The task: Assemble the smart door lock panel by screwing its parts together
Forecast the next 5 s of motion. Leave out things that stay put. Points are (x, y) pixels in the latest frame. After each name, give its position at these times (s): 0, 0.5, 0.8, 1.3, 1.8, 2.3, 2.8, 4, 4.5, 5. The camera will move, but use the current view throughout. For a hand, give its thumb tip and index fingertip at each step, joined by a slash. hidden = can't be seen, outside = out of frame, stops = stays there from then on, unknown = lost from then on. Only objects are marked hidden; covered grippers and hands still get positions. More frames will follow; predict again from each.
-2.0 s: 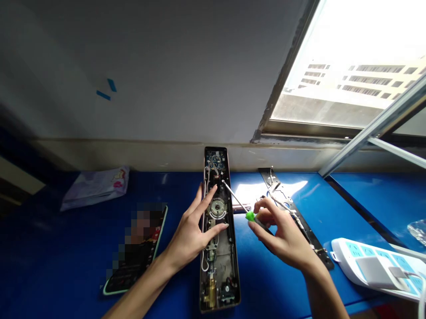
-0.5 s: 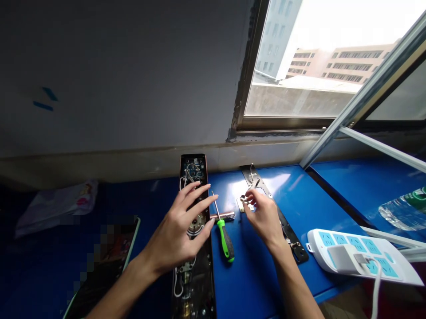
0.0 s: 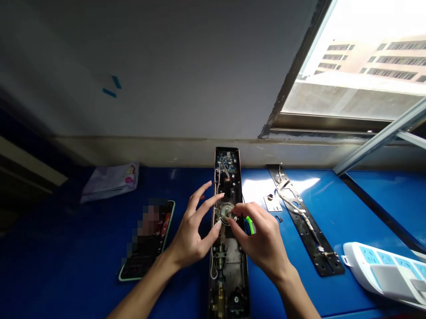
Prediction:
green and black screwdriver: (250, 224) (250, 224) (250, 224) (254, 218) (323, 194) (309, 204) (302, 205) (301, 213) (287, 215) (279, 214)
small black screw: hidden hidden hidden hidden hidden hidden hidden (239, 224) (229, 226) (225, 230)
left hand: (216, 221)/(223, 196) (218, 222)/(224, 197) (218, 223)/(226, 201) (232, 222)/(241, 210) (257, 209)/(264, 205) (264, 216)/(266, 220) (265, 218)/(263, 222) (231, 224)/(240, 221) (224, 231)/(232, 226) (221, 235)/(229, 230)
right hand: (232, 217)/(231, 215) (228, 215)/(224, 210) (235, 214)/(231, 212) (254, 220)/(258, 223) (318, 190)/(339, 181) (306, 196)/(315, 193) (298, 199)/(306, 196) (301, 199)/(326, 200) (292, 200)/(308, 202) (282, 201)/(295, 201)

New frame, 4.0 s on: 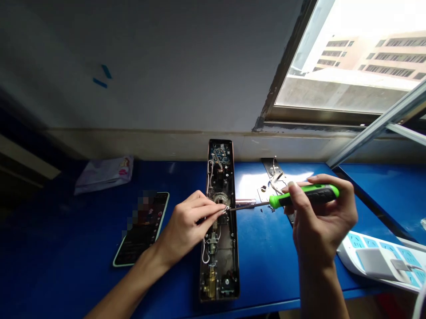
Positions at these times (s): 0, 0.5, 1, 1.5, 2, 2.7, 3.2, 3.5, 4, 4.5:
green and black screwdriver: (288, 198) (274, 202) (267, 202) (262, 200) (261, 195) (221, 207) (211, 222) (202, 225) stops
small black screw: (228, 209) (219, 213) (216, 216) (218, 217) (217, 215) (206, 219) (195, 228) hidden hidden hidden
left hand: (221, 212)/(230, 208) (215, 218)/(222, 212) (211, 222)/(219, 216) (210, 224)/(220, 219) (211, 223)/(219, 212) (198, 224)/(211, 220) (199, 224)/(211, 224) (199, 209)/(209, 201) (207, 210)/(214, 198) (207, 210)/(214, 199)
right hand: (286, 184)/(310, 183) (280, 186)/(296, 188) (270, 188)/(284, 189) (265, 190)/(277, 180) (254, 197)/(284, 170) (220, 211)/(218, 182) (206, 219)/(201, 201) (222, 223)/(198, 207) (213, 226)/(198, 214) (209, 218)/(198, 209)

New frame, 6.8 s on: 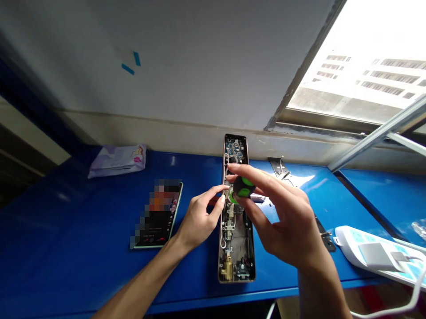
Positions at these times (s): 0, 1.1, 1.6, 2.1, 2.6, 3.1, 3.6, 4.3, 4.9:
green and black screwdriver: (240, 189) (329, 184) (322, 191) (318, 192) (306, 191) (331, 186) (297, 182) (303, 186) (298, 190)
small black screw: hidden hidden hidden hidden (283, 206) (267, 197) (234, 200) (237, 203) (237, 207)
left hand: (224, 198)/(230, 189) (226, 187)/(231, 177) (270, 202)/(271, 209) (272, 202)/(267, 211) (260, 202)/(267, 202) (237, 207)/(243, 195) (230, 204)/(233, 205) (234, 207)/(233, 212) (232, 209)/(236, 212)
right hand: (243, 196)/(228, 171) (301, 194)/(377, 160) (316, 193)/(325, 176) (311, 193)/(321, 176) (301, 194)/(308, 176) (314, 189)/(370, 162) (286, 185)/(329, 159) (293, 188)/(337, 163) (288, 194)/(328, 166)

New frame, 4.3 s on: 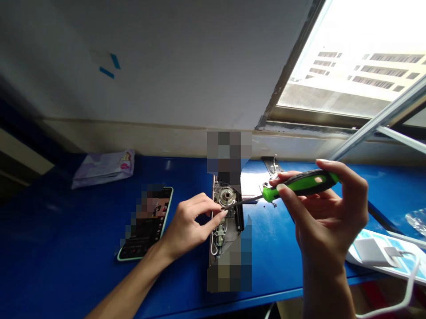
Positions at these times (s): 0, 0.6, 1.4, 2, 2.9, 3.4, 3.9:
green and black screwdriver: (288, 188) (284, 193) (284, 195) (269, 200) (273, 195) (269, 195) (267, 193)
small black screw: (224, 208) (224, 212) (242, 208) (243, 209) stops
left hand: (224, 211)/(223, 216) (222, 213)/(226, 216) (230, 219)/(235, 202) (230, 219)/(237, 201) (221, 205)/(227, 188) stops
right hand: (278, 190)/(320, 163) (274, 196)/(312, 166) (267, 201)/(301, 172) (259, 205)/(279, 177) (291, 190)/(288, 169) (294, 192)/(286, 167) (288, 190)/(285, 166)

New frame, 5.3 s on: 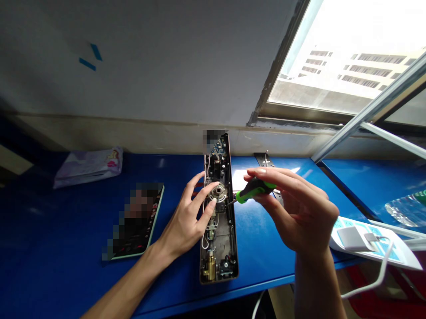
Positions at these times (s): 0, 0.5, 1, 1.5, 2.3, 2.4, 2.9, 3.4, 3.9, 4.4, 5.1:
green and black screwdriver: (249, 191) (254, 193) (285, 181) (284, 182) (259, 184) (256, 185) (252, 190) (259, 187) (264, 188) (265, 191) (263, 188)
small black screw: hidden hidden hidden (264, 195) (205, 198) (201, 200) (203, 214) (204, 214) (205, 213) (209, 209) (209, 206)
left hand: (212, 201)/(218, 185) (213, 204)/(222, 188) (231, 200)/(240, 193) (235, 202)/(243, 197) (209, 209)/(209, 200) (208, 208)/(210, 203) (212, 216)/(209, 218) (211, 215)/(210, 216) (213, 215)/(209, 216) (209, 212)/(206, 213) (212, 211)/(209, 212)
right hand: (254, 195)/(256, 171) (245, 200)/(255, 177) (278, 183)/(293, 163) (277, 185)/(287, 167) (247, 188)/(283, 158) (243, 190)/(282, 160) (240, 198)/(272, 159) (245, 188)/(283, 156) (256, 183)/(289, 164) (257, 179)/(289, 173) (251, 189)/(291, 166)

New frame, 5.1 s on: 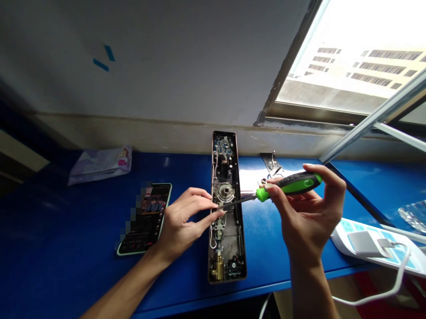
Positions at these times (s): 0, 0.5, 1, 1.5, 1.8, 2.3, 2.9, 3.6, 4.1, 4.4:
green and black screwdriver: (276, 190) (256, 188) (242, 184) stops
left hand: (221, 211)/(218, 212) (226, 217)/(225, 201) (220, 208)/(222, 194) (208, 196)/(215, 187) stops
right hand: (263, 190)/(306, 168) (241, 199)/(267, 165) (252, 192)/(248, 156) (264, 176)/(253, 148) (259, 174)/(256, 150) (260, 176)/(247, 144) (244, 179)/(247, 157) (266, 172)/(251, 144) (260, 176)/(249, 149) (263, 176)/(253, 152)

